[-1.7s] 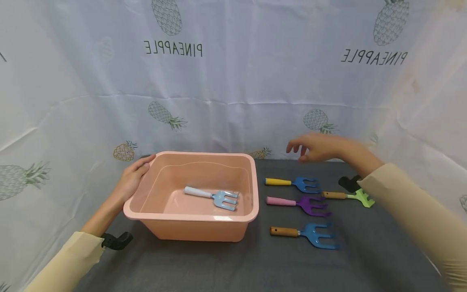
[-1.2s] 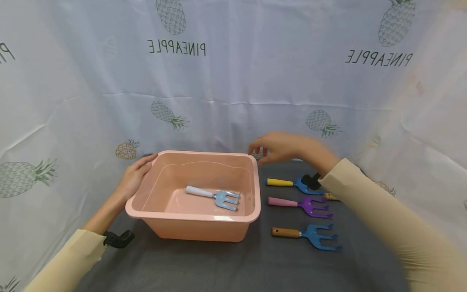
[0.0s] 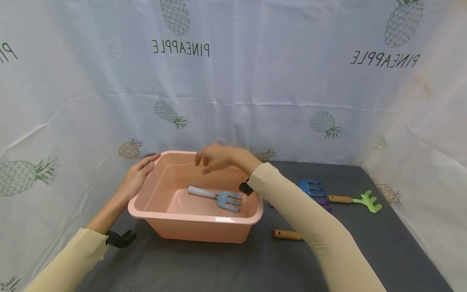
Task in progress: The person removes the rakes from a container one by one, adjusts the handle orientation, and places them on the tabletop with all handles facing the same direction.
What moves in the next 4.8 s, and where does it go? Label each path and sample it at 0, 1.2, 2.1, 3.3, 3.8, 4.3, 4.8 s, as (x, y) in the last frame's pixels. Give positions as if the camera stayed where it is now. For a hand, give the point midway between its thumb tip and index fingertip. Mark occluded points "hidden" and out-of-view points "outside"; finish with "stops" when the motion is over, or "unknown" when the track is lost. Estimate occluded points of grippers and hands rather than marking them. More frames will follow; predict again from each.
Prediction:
light blue hand rake with pale handle: (216, 196) (216, 196) (216, 196) (211, 199) (208, 195) (207, 192) (206, 191)
right hand: (198, 171) (190, 189) (193, 196) (192, 197) (187, 192) (186, 190) (185, 188)

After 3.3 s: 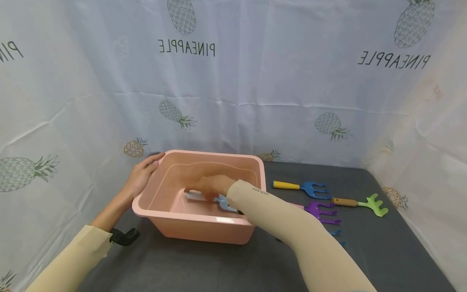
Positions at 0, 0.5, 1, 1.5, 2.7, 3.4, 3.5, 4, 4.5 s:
light blue hand rake with pale handle: (215, 200) (212, 195) (210, 192) (210, 191) (208, 185) (210, 175) (213, 173) (226, 163) (253, 159)
right hand: (196, 197) (191, 191) (190, 190) (189, 188) (187, 181) (186, 171) (189, 169) (203, 158) (228, 154)

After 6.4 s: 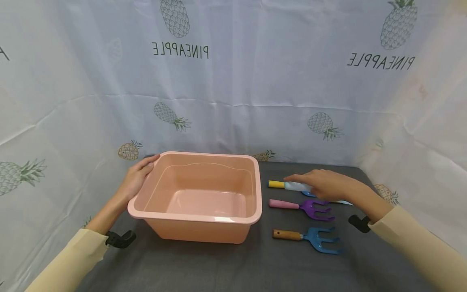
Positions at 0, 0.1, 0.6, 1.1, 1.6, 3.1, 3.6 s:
light blue hand rake with pale handle: (321, 192) (325, 195) (344, 207) (358, 217) (364, 227) stops
right hand: (301, 187) (304, 189) (324, 202) (339, 211) (347, 221) (349, 230) (349, 227)

